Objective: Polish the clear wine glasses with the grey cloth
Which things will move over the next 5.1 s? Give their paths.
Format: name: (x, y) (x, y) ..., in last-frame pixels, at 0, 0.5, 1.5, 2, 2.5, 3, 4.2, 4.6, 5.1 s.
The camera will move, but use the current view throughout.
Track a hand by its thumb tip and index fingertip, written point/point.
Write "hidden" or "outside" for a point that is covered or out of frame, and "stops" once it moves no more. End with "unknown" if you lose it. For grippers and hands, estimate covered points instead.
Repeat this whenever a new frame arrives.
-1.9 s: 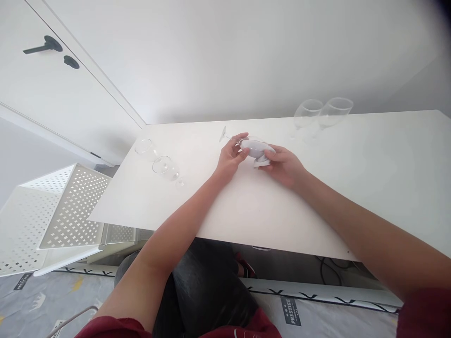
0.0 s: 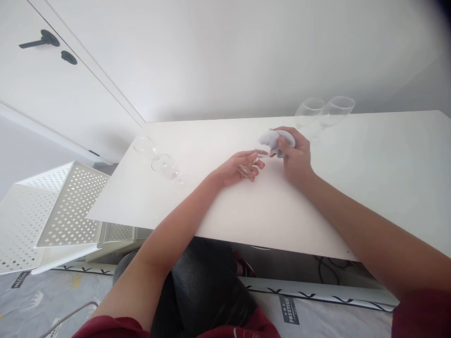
grey cloth: (277, 141) (253, 145) (257, 148) (255, 149) (255, 153) (268, 142) (259, 152) (265, 147) (265, 146)
left hand: (258, 152)/(267, 156) (252, 151)/(251, 153) (255, 156)/(251, 159) (249, 143)/(250, 157) (251, 144)/(259, 158) (255, 142)/(264, 158) (251, 140)/(257, 153) (259, 149)/(259, 148) (256, 147)/(257, 156)
right hand: (278, 136)/(273, 135) (258, 155)/(246, 153) (258, 157)/(249, 150) (256, 159)/(246, 154) (257, 161)/(248, 157) (267, 150)/(260, 139) (258, 157)/(249, 150) (262, 153)/(256, 141) (263, 152)/(257, 144)

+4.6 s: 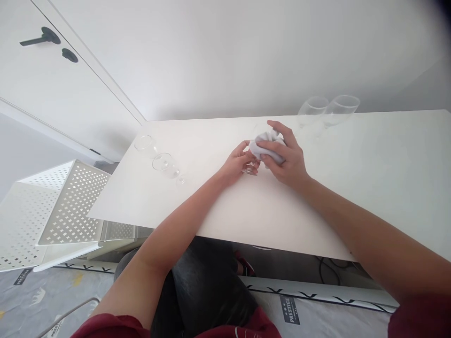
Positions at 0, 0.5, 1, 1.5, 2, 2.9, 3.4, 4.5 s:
grey cloth: (266, 146) (267, 146) (280, 139) (266, 146) (266, 147) (273, 143) (265, 149) (272, 144)
left hand: (260, 148)/(261, 148) (258, 147)/(258, 156) (254, 138)/(261, 153) (248, 137)/(258, 153) (254, 139)/(260, 152) (257, 141)/(261, 153) (257, 142)/(262, 154) (249, 135)/(260, 156)
right hand: (263, 153)/(257, 141) (265, 152)/(258, 143) (276, 142)/(272, 130) (264, 151)/(257, 143) (261, 153)/(256, 143) (267, 147)/(262, 139) (262, 153)/(256, 146) (267, 149)/(262, 134)

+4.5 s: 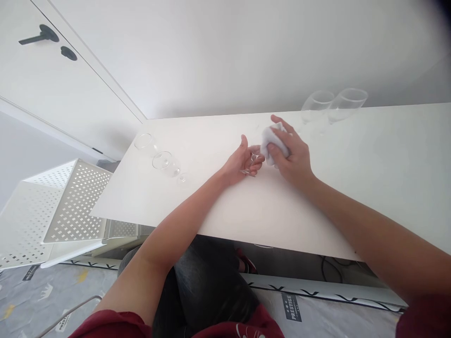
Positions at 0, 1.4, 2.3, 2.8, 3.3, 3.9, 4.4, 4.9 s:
clear wine glass: (259, 146) (263, 142) (261, 141) (255, 139) (250, 135) (253, 138) stops
grey cloth: (274, 142) (292, 133) (282, 139) (269, 137) (264, 138) (265, 148) (261, 155) (265, 154)
left hand: (251, 133)/(262, 154) (268, 154)/(262, 130) (264, 149)/(260, 132) (263, 143)/(253, 120) (251, 136)/(257, 132) (248, 138)/(257, 124) (246, 137)/(261, 127) (247, 134)/(258, 132)
right hand: (269, 147)/(264, 131) (287, 133)/(295, 125) (278, 137)/(277, 132) (265, 147)/(259, 137) (261, 153)/(260, 125) (263, 148)/(258, 134) (254, 156)/(255, 152) (257, 153)/(259, 150)

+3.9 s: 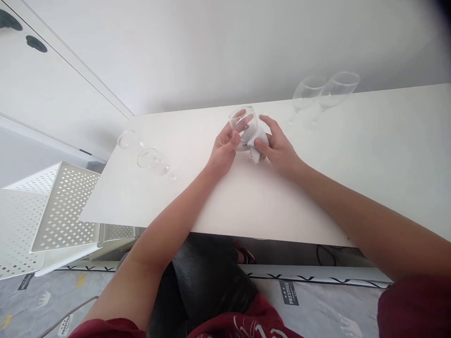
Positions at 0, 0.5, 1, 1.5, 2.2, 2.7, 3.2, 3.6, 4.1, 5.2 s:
clear wine glass: (245, 130) (246, 129) (246, 128) (246, 130) (249, 132) (243, 132) (245, 130) (245, 132) (244, 129) (248, 139)
grey cloth: (257, 140) (254, 148) (257, 146) (258, 152) (258, 152) (257, 152) (258, 152) (261, 154) (264, 141) (276, 133)
left hand: (239, 130)/(248, 115) (236, 129)/(252, 117) (238, 126)/(249, 123) (236, 123)/(255, 127) (233, 121)/(251, 116) (223, 118)/(247, 117) (229, 121)/(242, 110) (224, 118)/(242, 111) (230, 122)/(241, 111) (253, 152)/(248, 130)
right hand: (255, 139)/(249, 125) (246, 148)/(247, 144) (249, 146)/(252, 142) (255, 142)/(250, 151) (256, 142)/(248, 146) (252, 144)/(248, 151) (253, 142)/(248, 151) (254, 141)/(249, 151) (267, 125)/(263, 136) (268, 126)/(269, 128)

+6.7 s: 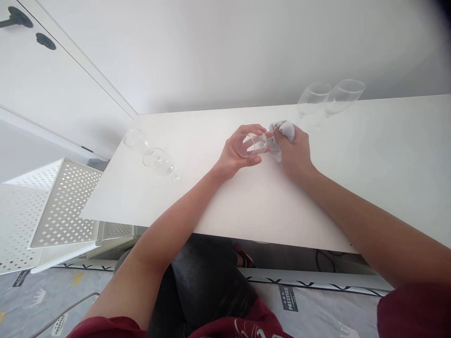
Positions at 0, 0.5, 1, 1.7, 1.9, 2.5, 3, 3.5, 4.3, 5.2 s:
clear wine glass: (255, 144) (248, 133) (250, 136) (239, 134) (246, 140) (254, 136) (322, 120) (345, 123) (348, 120) (348, 120)
grey cloth: (281, 136) (281, 135) (290, 136) (264, 164) (255, 179) (251, 178) (265, 150) (274, 145) (282, 139) (264, 152)
left hand: (261, 163)/(259, 137) (250, 143)/(250, 124) (247, 144)/(248, 121) (248, 135)/(244, 120) (257, 143)/(253, 124) (262, 143)/(257, 121) (255, 135)/(250, 131) (251, 134)/(248, 140) (248, 134)/(246, 147) (248, 136)/(247, 151)
right hand: (272, 128)/(272, 135) (280, 121)/(272, 128) (272, 131)/(279, 132) (251, 165)/(256, 164) (251, 183)/(247, 183) (250, 183)/(243, 182) (260, 154)/(260, 150) (268, 146)/(272, 144) (276, 142)/(280, 143) (254, 160)/(255, 160)

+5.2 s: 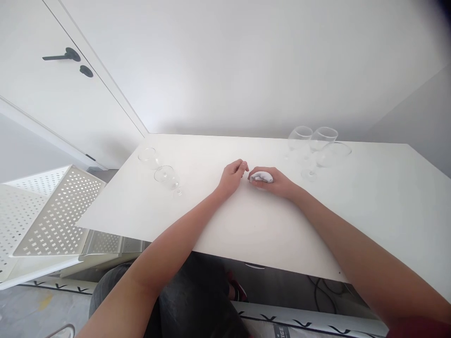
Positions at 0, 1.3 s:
right hand: (252, 183)/(252, 183) (261, 171)/(258, 170)

